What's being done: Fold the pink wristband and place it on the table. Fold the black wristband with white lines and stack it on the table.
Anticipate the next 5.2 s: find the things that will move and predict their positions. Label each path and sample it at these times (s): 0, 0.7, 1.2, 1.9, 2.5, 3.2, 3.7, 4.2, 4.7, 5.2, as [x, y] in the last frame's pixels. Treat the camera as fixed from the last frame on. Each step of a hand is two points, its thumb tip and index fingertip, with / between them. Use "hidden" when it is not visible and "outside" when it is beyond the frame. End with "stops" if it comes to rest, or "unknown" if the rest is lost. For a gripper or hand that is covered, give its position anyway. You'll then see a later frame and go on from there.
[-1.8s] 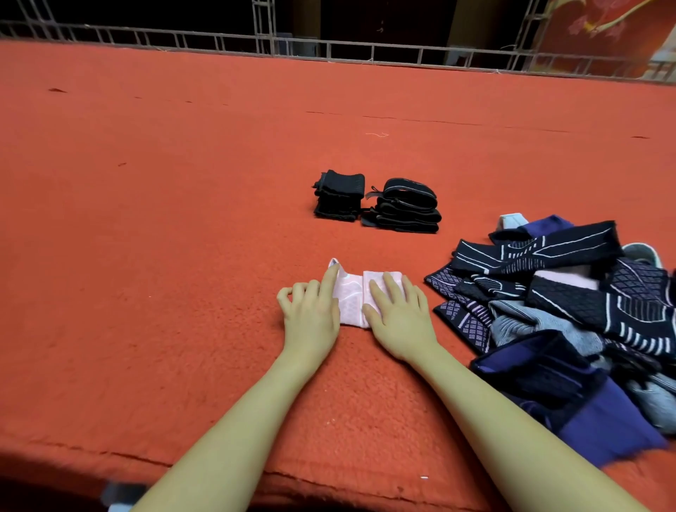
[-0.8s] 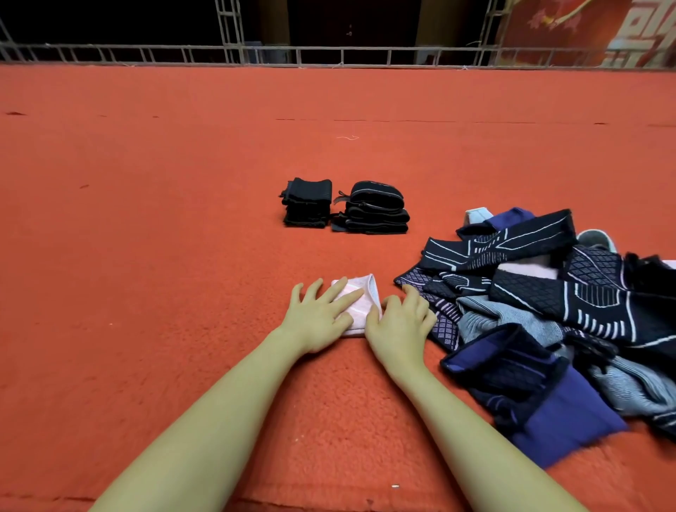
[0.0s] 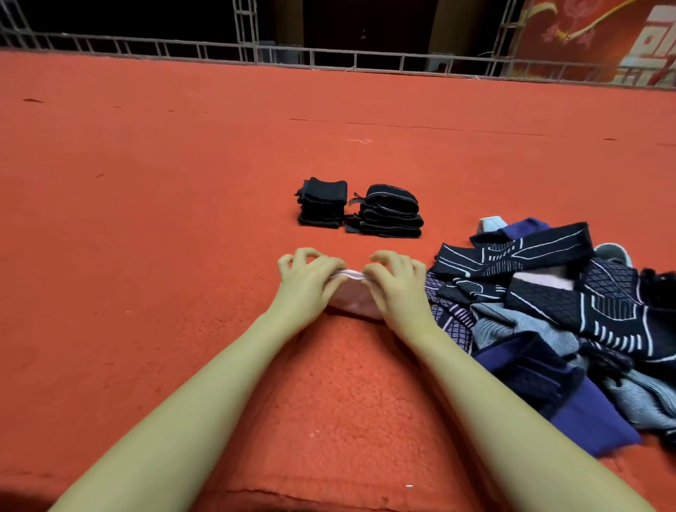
pink wristband: [353, 290] [346, 301] [317, 229] [312, 244] stops
black wristband with white lines: [600, 315] [600, 315] [600, 315] [600, 315] [581, 316] [583, 303] [365, 298] [359, 312] [356, 312] [368, 319]
left hand: [345, 273]/[344, 269] [330, 296]/[329, 294] [302, 227]/[303, 229] [305, 288]/[303, 269] [461, 299]/[453, 288] [502, 264]/[491, 249] [329, 289]/[321, 293] [326, 304]/[311, 310] [318, 294]/[308, 300] [341, 285]/[332, 278]
right hand: [364, 277]/[366, 274] [357, 289]/[353, 289] [328, 224]/[329, 223] [342, 262]/[337, 242] [491, 299]/[495, 289] [528, 255]/[521, 254] [363, 301]/[367, 277] [366, 305]/[365, 298] [372, 287]/[370, 288] [389, 294]/[390, 288]

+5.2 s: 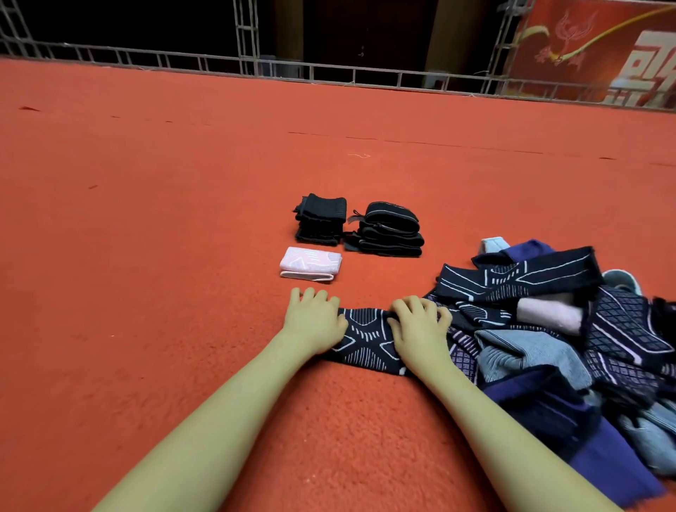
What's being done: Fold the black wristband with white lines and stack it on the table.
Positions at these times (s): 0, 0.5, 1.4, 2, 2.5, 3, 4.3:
black wristband with white lines: [367, 339] [369, 319] [356, 316] [338, 313] [335, 312] [340, 302] [366, 309]
left hand: [341, 308]/[331, 300] [346, 295]/[341, 279] [377, 357]/[376, 323] [318, 349]/[300, 320] [310, 337]/[296, 300] [331, 318]/[333, 288] [353, 325]/[360, 298]
right hand: [390, 318]/[391, 312] [394, 292]/[398, 269] [409, 336]/[426, 326] [336, 333]/[353, 304] [348, 317]/[347, 301] [344, 320]/[345, 300] [380, 322]/[392, 315]

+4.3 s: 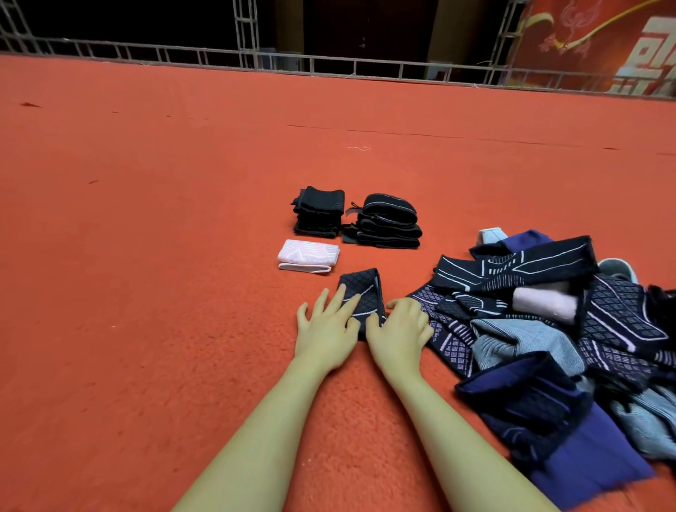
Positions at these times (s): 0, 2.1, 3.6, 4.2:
black wristband with white lines: [362, 299] [306, 238] [305, 244] [305, 244]
black wristband with white lines: [514, 266] [514, 266] [514, 266] [543, 264]
left hand: [350, 315]/[357, 288] [289, 244]/[292, 242] [529, 328]/[529, 305] [549, 285]/[548, 257]
right hand: [376, 312]/[389, 306] [317, 252]/[316, 248] [561, 334]/[586, 298] [580, 284]/[575, 289]

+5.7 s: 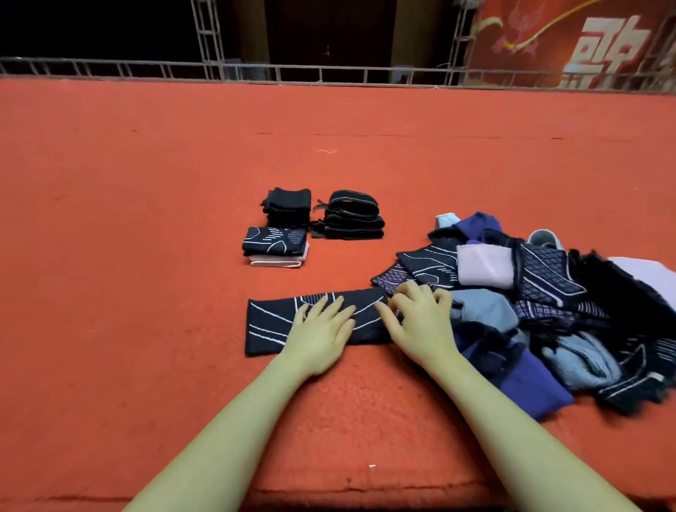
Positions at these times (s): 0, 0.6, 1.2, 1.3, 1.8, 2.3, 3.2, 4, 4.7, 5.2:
black wristband with white lines: [333, 317] [329, 318] [356, 313] [346, 315] [318, 314] [311, 313] [347, 306] [351, 305] [339, 310] [329, 279]
left hand: [350, 320]/[352, 301] [341, 320]/[326, 292] [353, 307]/[344, 284] [326, 307]/[310, 280] [299, 316]/[289, 290] [288, 316]/[284, 293] [335, 312]/[340, 288] [340, 310]/[342, 282] [326, 299]/[326, 295] [313, 274]/[316, 266]
right hand: [381, 301]/[392, 315] [375, 313]/[385, 306] [389, 300]/[398, 295] [380, 296]/[386, 291] [319, 314]/[332, 314] [319, 313]/[319, 289] [352, 307]/[366, 313] [361, 310]/[372, 307] [344, 305]/[350, 288] [335, 271]/[333, 264]

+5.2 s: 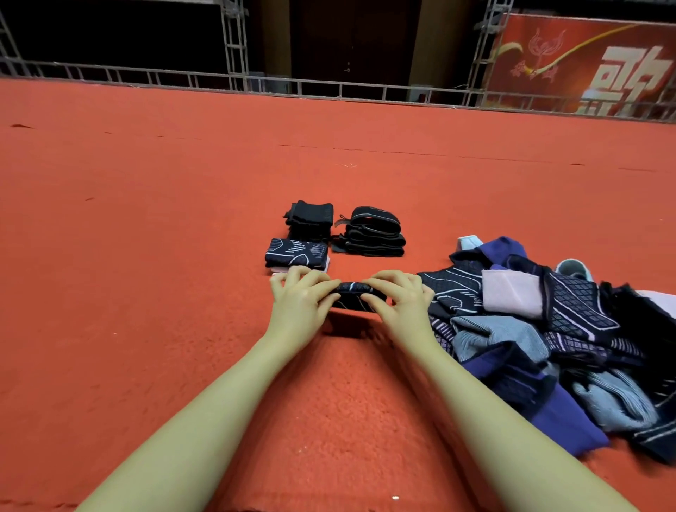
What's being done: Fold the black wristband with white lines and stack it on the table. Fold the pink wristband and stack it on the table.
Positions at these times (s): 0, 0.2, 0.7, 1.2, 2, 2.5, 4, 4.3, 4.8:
black wristband with white lines: [353, 296] [335, 254] [295, 236] [297, 246] stops
pink wristband: [512, 292] [512, 292] [512, 292] [512, 292] [512, 292] [501, 289] [418, 270] [348, 295] [341, 339]
left hand: [339, 290]/[341, 282] [321, 254]/[322, 248] [279, 241]/[282, 236] [284, 274]/[281, 254] [446, 331]/[438, 324] [489, 295]/[493, 277] [395, 245]/[396, 243] [323, 273]/[326, 270] [307, 315]/[298, 303]
right hand: [361, 289]/[358, 281] [343, 254]/[341, 245] [305, 243]/[304, 237] [313, 266]/[307, 246] [462, 313]/[454, 314] [515, 294]/[530, 264] [436, 254]/[438, 244] [351, 285]/[356, 282] [373, 311]/[382, 301]

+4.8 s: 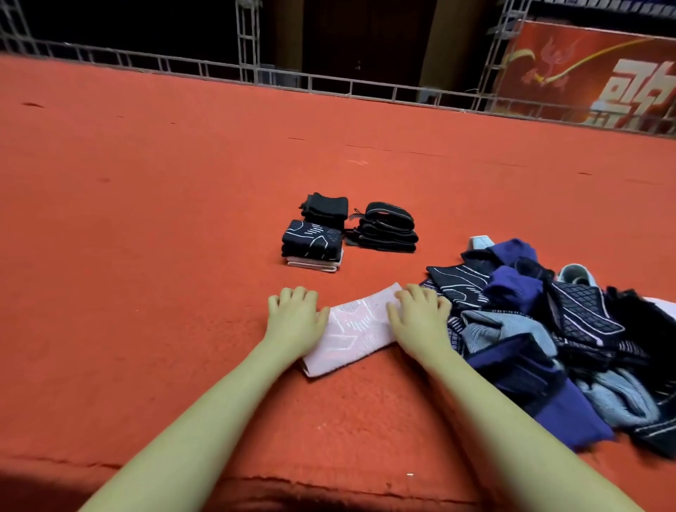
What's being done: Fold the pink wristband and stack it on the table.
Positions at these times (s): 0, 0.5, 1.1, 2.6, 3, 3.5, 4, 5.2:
pink wristband: [354, 329] [361, 320] [357, 315] [329, 313] [350, 304] [360, 304] [360, 304] [382, 259]
left hand: [325, 303]/[315, 292] [325, 320]/[332, 312] [381, 321]/[375, 295] [294, 325]/[296, 295] [345, 286]/[336, 262] [352, 316]/[356, 297] [355, 309]/[360, 288] [377, 258]/[377, 254]
right hand: [389, 302]/[397, 294] [411, 321]/[420, 322] [407, 313]/[416, 316] [349, 316]/[349, 298] [361, 317]/[354, 307] [369, 318]/[378, 319] [372, 319]/[378, 317] [396, 261]/[390, 255]

